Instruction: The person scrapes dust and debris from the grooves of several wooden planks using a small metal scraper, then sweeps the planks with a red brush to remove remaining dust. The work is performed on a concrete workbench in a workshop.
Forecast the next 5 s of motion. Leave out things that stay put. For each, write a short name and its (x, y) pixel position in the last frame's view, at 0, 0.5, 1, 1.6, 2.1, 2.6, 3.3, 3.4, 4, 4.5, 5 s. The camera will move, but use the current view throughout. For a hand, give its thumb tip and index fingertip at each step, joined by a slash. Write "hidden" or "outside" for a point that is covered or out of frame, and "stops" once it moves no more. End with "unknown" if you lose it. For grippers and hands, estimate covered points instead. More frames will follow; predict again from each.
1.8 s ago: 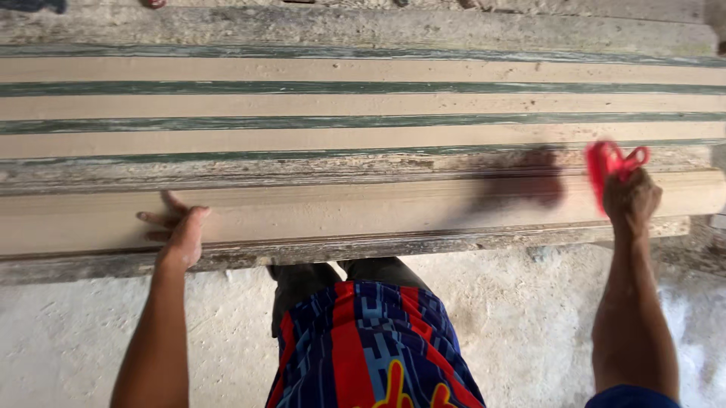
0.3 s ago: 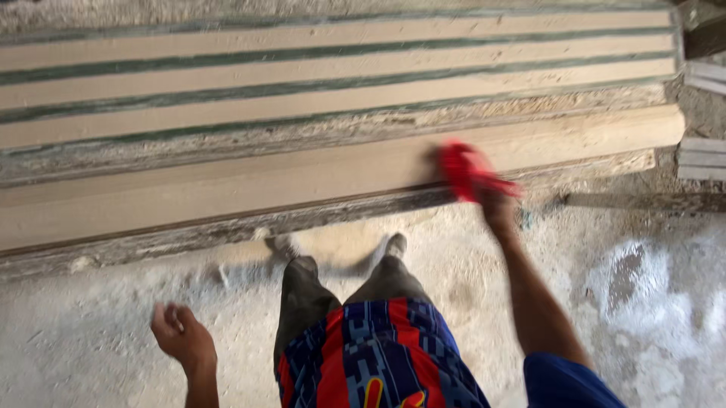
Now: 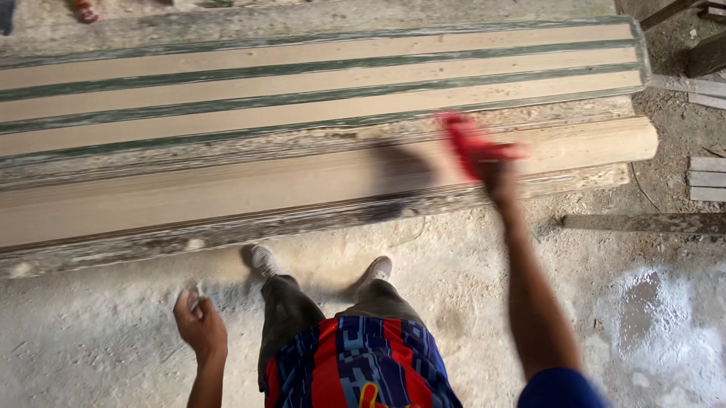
red hand brush: (473, 147) (569, 178) (296, 151) (551, 107) (590, 130) (462, 158) (492, 175) (543, 178) (599, 194) (632, 198) (607, 207)
left hand: (206, 297)/(190, 289) (282, 271)/(260, 256) (292, 211)/(262, 198) (326, 201)/(276, 191) (411, 176)/(361, 165) (388, 168)/(352, 164) (377, 165)/(346, 163) (379, 171)/(348, 167) (375, 177)/(339, 168) (377, 175)/(341, 168) (385, 179)/(347, 169)
right hand: (472, 160)/(467, 160) (584, 180)/(580, 185) (335, 150)/(328, 146) (555, 117)/(547, 120) (612, 126)/(596, 133) (485, 167)/(488, 160) (517, 185)/(504, 182) (564, 189)/(557, 187) (605, 205)/(607, 202) (630, 197)/(627, 199) (622, 207)/(623, 208)

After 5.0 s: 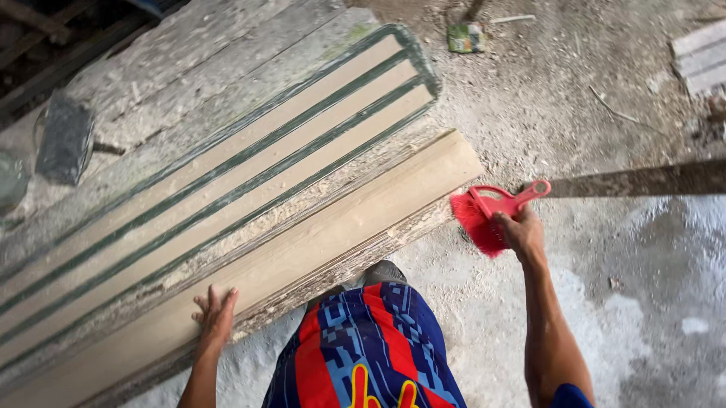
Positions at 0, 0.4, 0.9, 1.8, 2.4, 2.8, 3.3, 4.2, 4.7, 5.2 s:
red hand brush: (490, 213) (504, 137) (206, 213) (152, 141) (138, 212) (173, 185) (404, 46) (356, 84) (442, 33) (412, 88)
left hand: (234, 289)/(209, 285) (256, 287)/(226, 281) (202, 298)/(155, 317) (203, 297)/(178, 303) (230, 309)/(196, 314) (230, 318)/(190, 321) (246, 285)/(207, 292) (230, 294)/(194, 301) (229, 296)/(194, 304) (224, 293)/(188, 301)
right hand: (505, 210)/(509, 208) (512, 153)/(521, 148) (219, 214)/(218, 214) (121, 162)/(127, 154) (143, 198)/(144, 204) (183, 193)/(184, 189) (403, 28)/(405, 31) (371, 88)/(371, 77) (453, 27)/(453, 30) (419, 94)/(417, 87)

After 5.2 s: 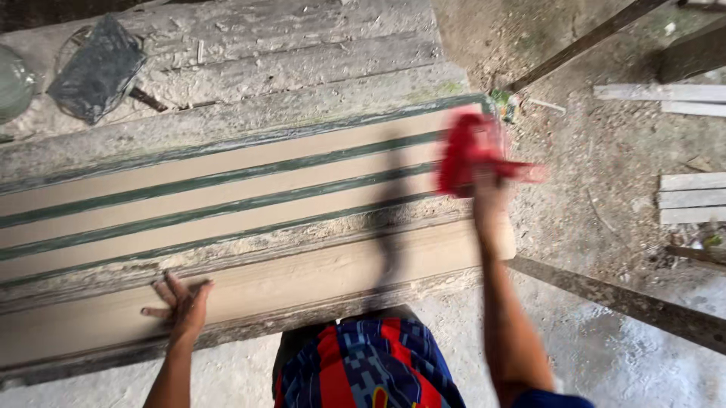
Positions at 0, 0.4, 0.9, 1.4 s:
red hand brush: (476, 156) (389, 221) (412, 212) (559, 207)
left hand: (211, 282)/(166, 277) (209, 305)/(164, 307) (199, 332)/(153, 334) (222, 375)/(183, 372)
right hand: (481, 165)/(481, 157) (406, 228)/(391, 216) (439, 219)/(431, 215) (570, 220)/(566, 220)

